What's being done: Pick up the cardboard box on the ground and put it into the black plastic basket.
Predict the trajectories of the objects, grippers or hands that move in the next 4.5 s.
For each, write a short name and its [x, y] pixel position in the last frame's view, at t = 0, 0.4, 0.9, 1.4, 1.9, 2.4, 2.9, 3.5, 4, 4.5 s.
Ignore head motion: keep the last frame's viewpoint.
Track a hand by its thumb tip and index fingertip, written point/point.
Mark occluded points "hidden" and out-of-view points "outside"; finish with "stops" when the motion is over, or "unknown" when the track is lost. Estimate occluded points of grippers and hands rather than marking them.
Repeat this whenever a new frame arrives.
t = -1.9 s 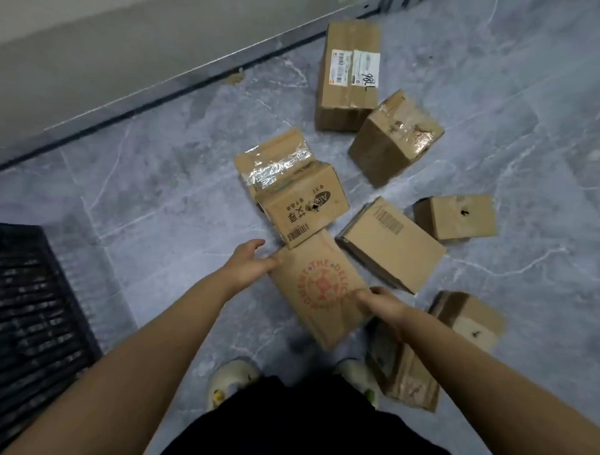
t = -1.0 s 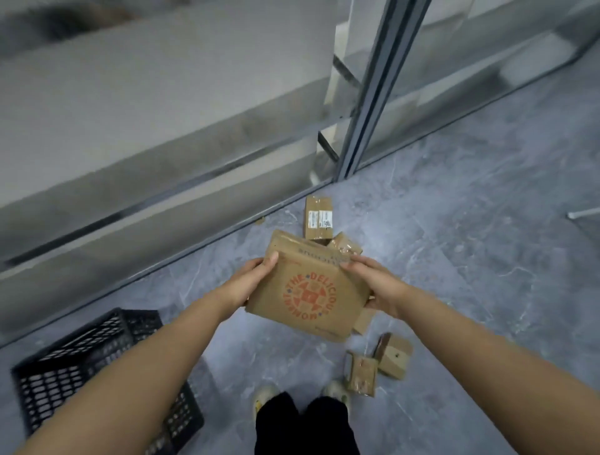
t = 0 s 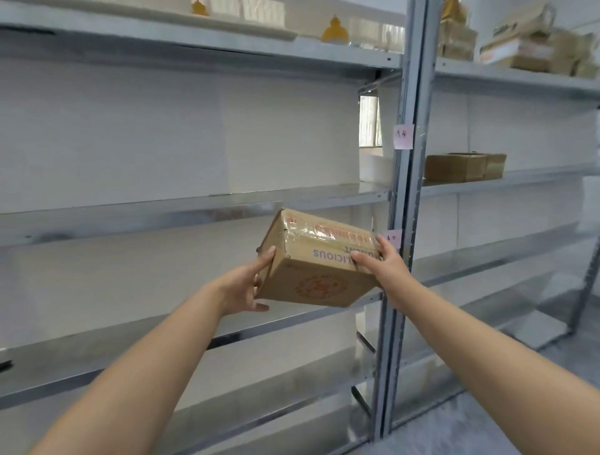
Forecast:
flat cardboard box with red round logo: [319, 260] [319, 247] [313, 251] [305, 257] [271, 312] [130, 298] outside outside outside outside
left hand: [275, 251]/[285, 263] [273, 218]/[277, 224] [268, 228]/[277, 241] [263, 233]/[267, 231] [245, 242]/[257, 258] [38, 278]/[96, 283] outside outside outside outside
right hand: [347, 253]/[371, 235] [370, 212]/[362, 223] [366, 228]/[361, 228] [355, 231]/[358, 224] [326, 284]/[297, 294] [174, 295]/[154, 302] outside outside outside outside

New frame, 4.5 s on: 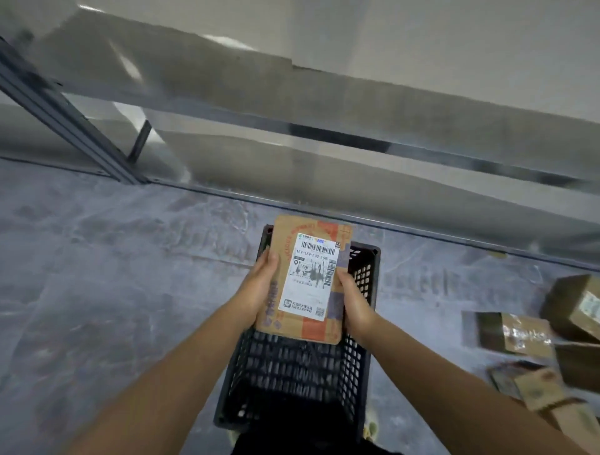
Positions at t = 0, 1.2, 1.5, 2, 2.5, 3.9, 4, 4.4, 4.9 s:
flat cardboard box with red round logo: [305, 279] [292, 273] stops
left hand: [280, 247]/[280, 248] [274, 258]/[272, 258] [273, 268]/[271, 268] [298, 210]/[279, 206] unknown
right hand: [331, 261]/[321, 267] [305, 267]/[300, 269] [313, 261]/[316, 265] [381, 217]/[371, 222] unknown

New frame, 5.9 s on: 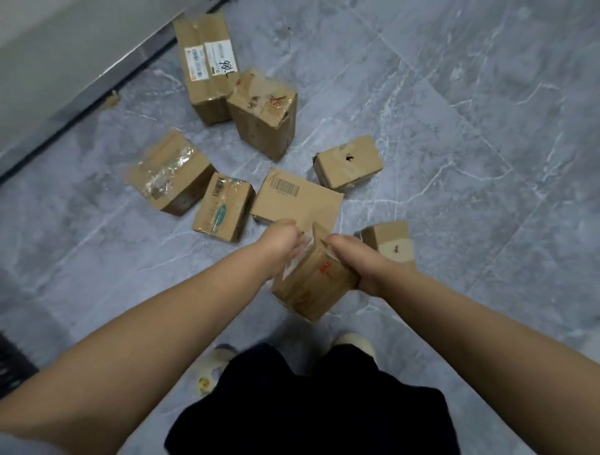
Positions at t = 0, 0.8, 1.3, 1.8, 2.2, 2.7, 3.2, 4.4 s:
small cardboard box with large white label: [314, 277] hidden hidden hidden hidden hidden hidden outside

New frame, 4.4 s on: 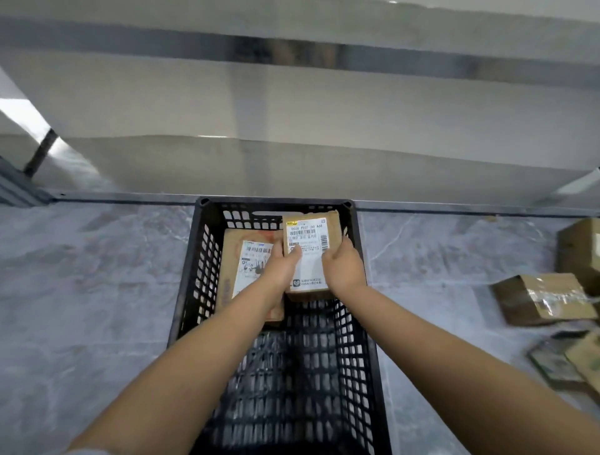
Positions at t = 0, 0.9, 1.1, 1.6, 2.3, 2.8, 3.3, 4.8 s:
small cardboard box with large white label: [311, 253] [310, 265] [310, 267] [309, 270] [317, 264] stops
left hand: [298, 245]/[290, 236] [299, 263]/[295, 255] [302, 261]/[297, 254] [296, 262]/[297, 247] outside unknown
right hand: [330, 250]/[335, 243] [327, 270]/[331, 256] [320, 267]/[325, 253] [320, 270]/[316, 256] outside unknown

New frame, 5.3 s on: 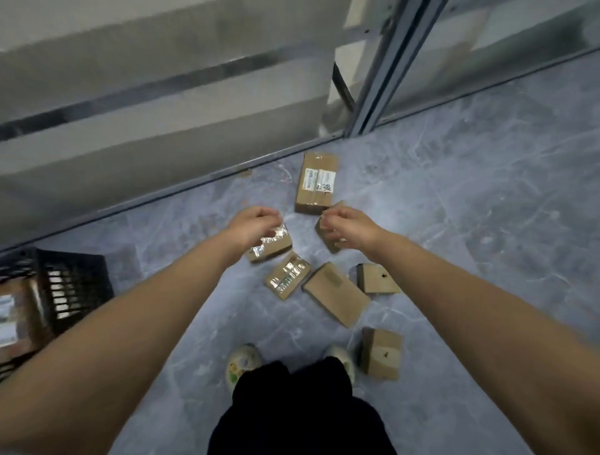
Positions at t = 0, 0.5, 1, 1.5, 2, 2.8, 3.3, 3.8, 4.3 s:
small cardboard box with Chinese characters: [288, 275] [287, 277] [305, 263] hidden hidden hidden hidden hidden hidden
left hand: [281, 220]/[281, 216] [285, 272]/[278, 265] [293, 266]/[302, 245] unknown
right hand: [321, 224]/[320, 220] [300, 272]/[300, 273] [295, 239]/[324, 239] unknown

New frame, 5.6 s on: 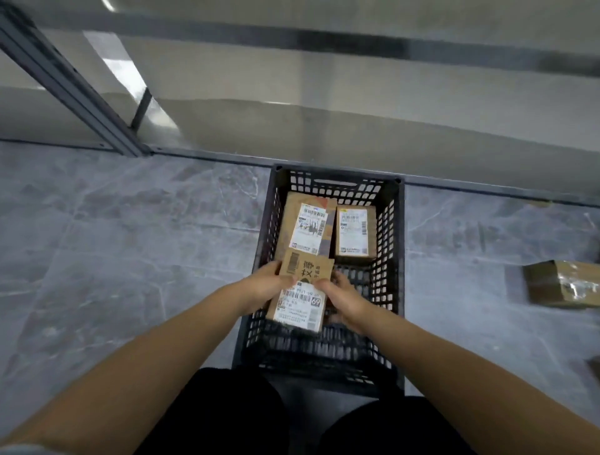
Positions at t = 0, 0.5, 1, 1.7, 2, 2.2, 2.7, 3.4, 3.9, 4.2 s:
small cardboard box with Chinese characters: [301, 290] [291, 297] [291, 291] [292, 302] [292, 302] [292, 302] hidden hidden hidden hidden
left hand: [297, 278]/[301, 270] [283, 284]/[281, 280] [285, 284]/[284, 273] [358, 209]/[342, 197] unknown
right hand: [310, 280]/[323, 273] [302, 292]/[301, 284] [303, 289]/[305, 277] [377, 230]/[379, 219] unknown

